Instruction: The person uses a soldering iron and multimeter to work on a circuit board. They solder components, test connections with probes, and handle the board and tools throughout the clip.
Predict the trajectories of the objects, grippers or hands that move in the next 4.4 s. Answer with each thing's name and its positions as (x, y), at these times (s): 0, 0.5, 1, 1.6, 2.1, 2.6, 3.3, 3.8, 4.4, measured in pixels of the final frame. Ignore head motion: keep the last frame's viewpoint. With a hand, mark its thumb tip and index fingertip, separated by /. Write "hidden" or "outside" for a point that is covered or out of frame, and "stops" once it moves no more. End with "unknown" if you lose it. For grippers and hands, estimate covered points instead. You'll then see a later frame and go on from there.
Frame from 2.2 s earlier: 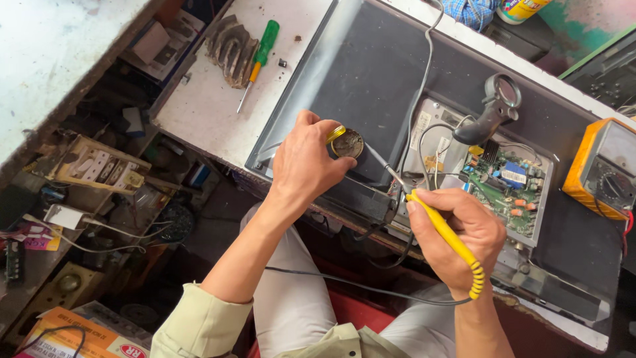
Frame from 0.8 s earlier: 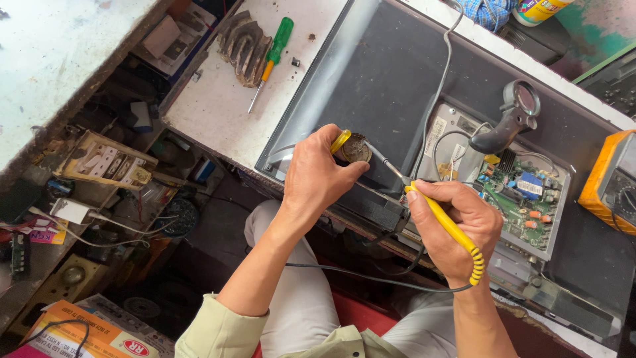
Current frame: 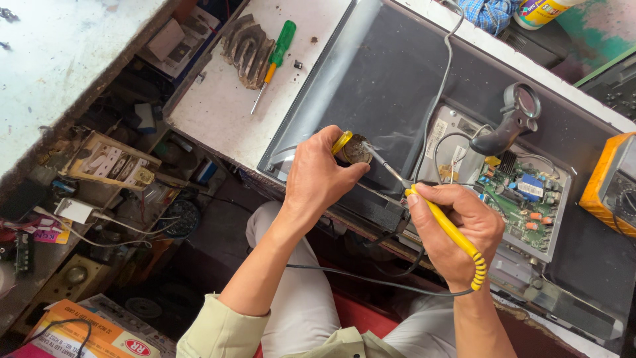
yellow soldering iron: (438, 216) (437, 217) outside outside outside outside outside outside outside
small yellow screwdriver: (342, 141) (340, 142) (348, 150) (594, 218) (593, 204) (579, 193) (549, 176) stops
round flux tin: (355, 151) (353, 151) (354, 161) (379, 159) stops
left hand: (365, 166)/(342, 152) (363, 167)/(339, 155) (382, 178)/(358, 125) (594, 225)/(598, 217) (596, 216)/(601, 208) (592, 199)/(588, 188) (564, 179)/(556, 169) stops
right hand: (415, 197)/(419, 189) (415, 198)/(417, 189) outside outside outside outside outside outside outside

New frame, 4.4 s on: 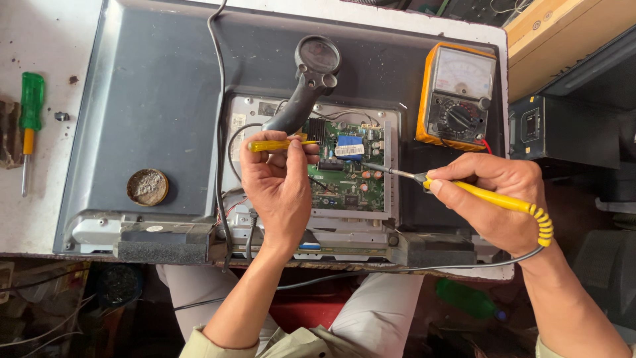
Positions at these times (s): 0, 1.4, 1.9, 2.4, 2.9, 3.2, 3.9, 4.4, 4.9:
yellow soldering iron: (459, 187) (205, 206) (163, 220) (265, 209) (488, 217) (472, 195) (459, 181) (459, 161) (458, 170)
small yellow screwdriver: (278, 145) (216, 268) (197, 276) (207, 282) (278, 247) (295, 216) (292, 209) stops
left hand: (296, 142)/(281, 136) (204, 275)/(182, 274) (179, 285)/(158, 283) (196, 286)/(174, 283) (280, 246)/(266, 238) (300, 215)/(291, 204) (299, 207)/(289, 196) (300, 207)/(290, 196) (302, 212)/(292, 202)
right hand: (438, 185)/(437, 178) (158, 205)/(155, 196) (108, 221)/(111, 210) (225, 208)/(222, 199) (473, 208)/(471, 207) (455, 189)/(451, 181) (437, 173)/(433, 168) (434, 154)/(435, 159) (429, 164)/(430, 167)

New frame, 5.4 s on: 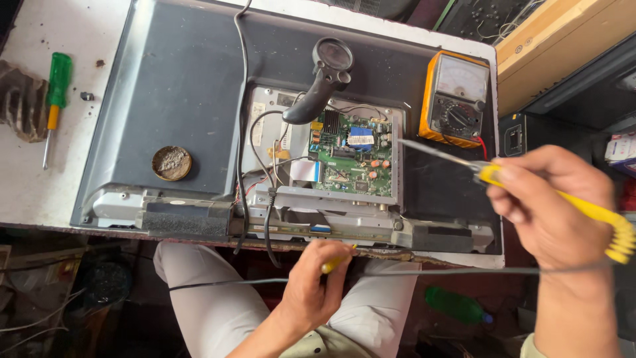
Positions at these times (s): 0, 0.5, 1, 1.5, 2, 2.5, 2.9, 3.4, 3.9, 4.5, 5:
yellow soldering iron: (517, 183) (395, 143) outside outside stops
small yellow screwdriver: (336, 261) (106, 307) outside outside (166, 102) (200, 104) stops
dark grey power cord: (241, 104) (241, 104) (241, 104) (241, 104) (241, 104) (241, 104) (241, 100) (250, 158) (187, 248) (217, 254) (292, 233)
left hand: (342, 258)/(341, 248) (95, 326)/(95, 321) outside outside (152, 113)/(124, 97) (227, 287)/(222, 283) (186, 289)/(178, 277) (187, 54)/(223, 69) outside outside/(12, 278) outside/(10, 260)
right hand: (508, 171)/(502, 174) (379, 171)/(381, 156) outside (52, 350)/(31, 341) (344, 316)/(328, 306) (221, 168)/(244, 160) (214, 111)/(235, 121) (267, 315)/(272, 310) (241, 262)/(246, 254) (208, 272)/(207, 266) (250, 271)/(249, 267)

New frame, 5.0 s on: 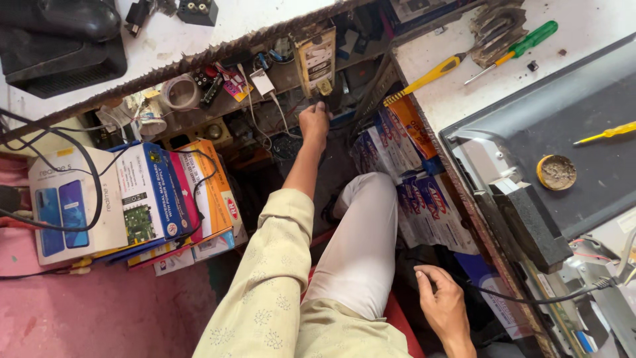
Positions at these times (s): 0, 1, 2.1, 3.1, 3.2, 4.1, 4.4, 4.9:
dark grey power cord: (467, 285) (503, 294) stops
left hand: (323, 88)/(334, 99) (417, 296)/(416, 274) (377, 275)/(360, 305) outside outside outside outside outside
right hand: (421, 272)/(419, 267) (437, 327)/(414, 300) outside outside outside outside outside outside

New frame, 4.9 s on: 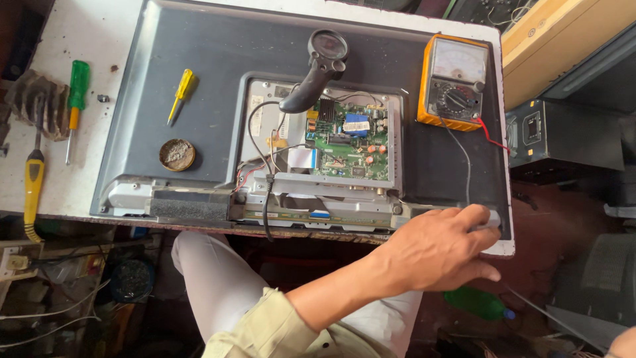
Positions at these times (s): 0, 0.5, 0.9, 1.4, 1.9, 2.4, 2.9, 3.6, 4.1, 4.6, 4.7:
black multimeter probe with lead: (500, 282) (390, 236) (224, 184) (254, 151) (312, 192) (345, 210) (343, 194) (340, 191) stops
red multimeter probe with lead: (493, 140) (493, 140) (492, 133) (510, 277) (523, 299) (582, 307) (434, 136) (392, 128) (389, 128) (388, 133) (388, 133)
left hand: (492, 273)/(495, 237) (377, 241)/(386, 214) (231, 177)/(232, 161) (267, 151)/(262, 149) (324, 188)/(323, 178) (353, 207)/(354, 191) (338, 198)/(346, 184) (336, 195)/(342, 181) (339, 190)/(338, 181) stops
right hand: (611, 257)/(623, 262) (425, 260)/(467, 216) (488, 144)/(509, 123) (514, 238)/(518, 240) (489, 303)/(490, 295) (620, 275)/(616, 273) (429, 136)/(426, 126) (378, 127)/(378, 124) (374, 129)/(376, 121) stops

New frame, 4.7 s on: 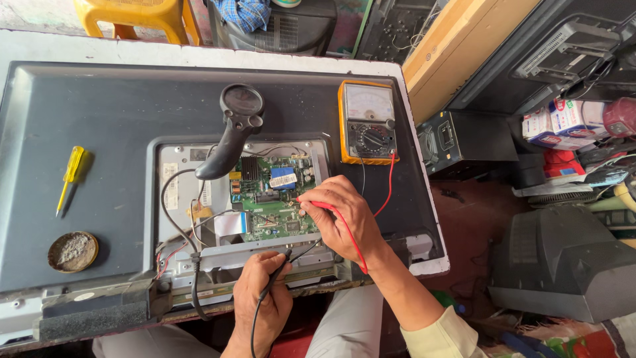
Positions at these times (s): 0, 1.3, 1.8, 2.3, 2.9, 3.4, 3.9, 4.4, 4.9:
black multimeter probe with lead: (277, 271) (294, 245) (294, 246) (285, 268) (289, 275) stops
red multimeter probe with lead: (318, 204) hidden hidden (395, 114) (415, 131) (402, 127) (341, 187) (332, 204) (330, 205)
left hand: (283, 264)/(279, 259) (298, 246)/(293, 233) (303, 242)/(292, 239) (285, 263)/(287, 256) (293, 265)/(290, 262) (293, 266)/(292, 262) (289, 273)/(292, 259) stops

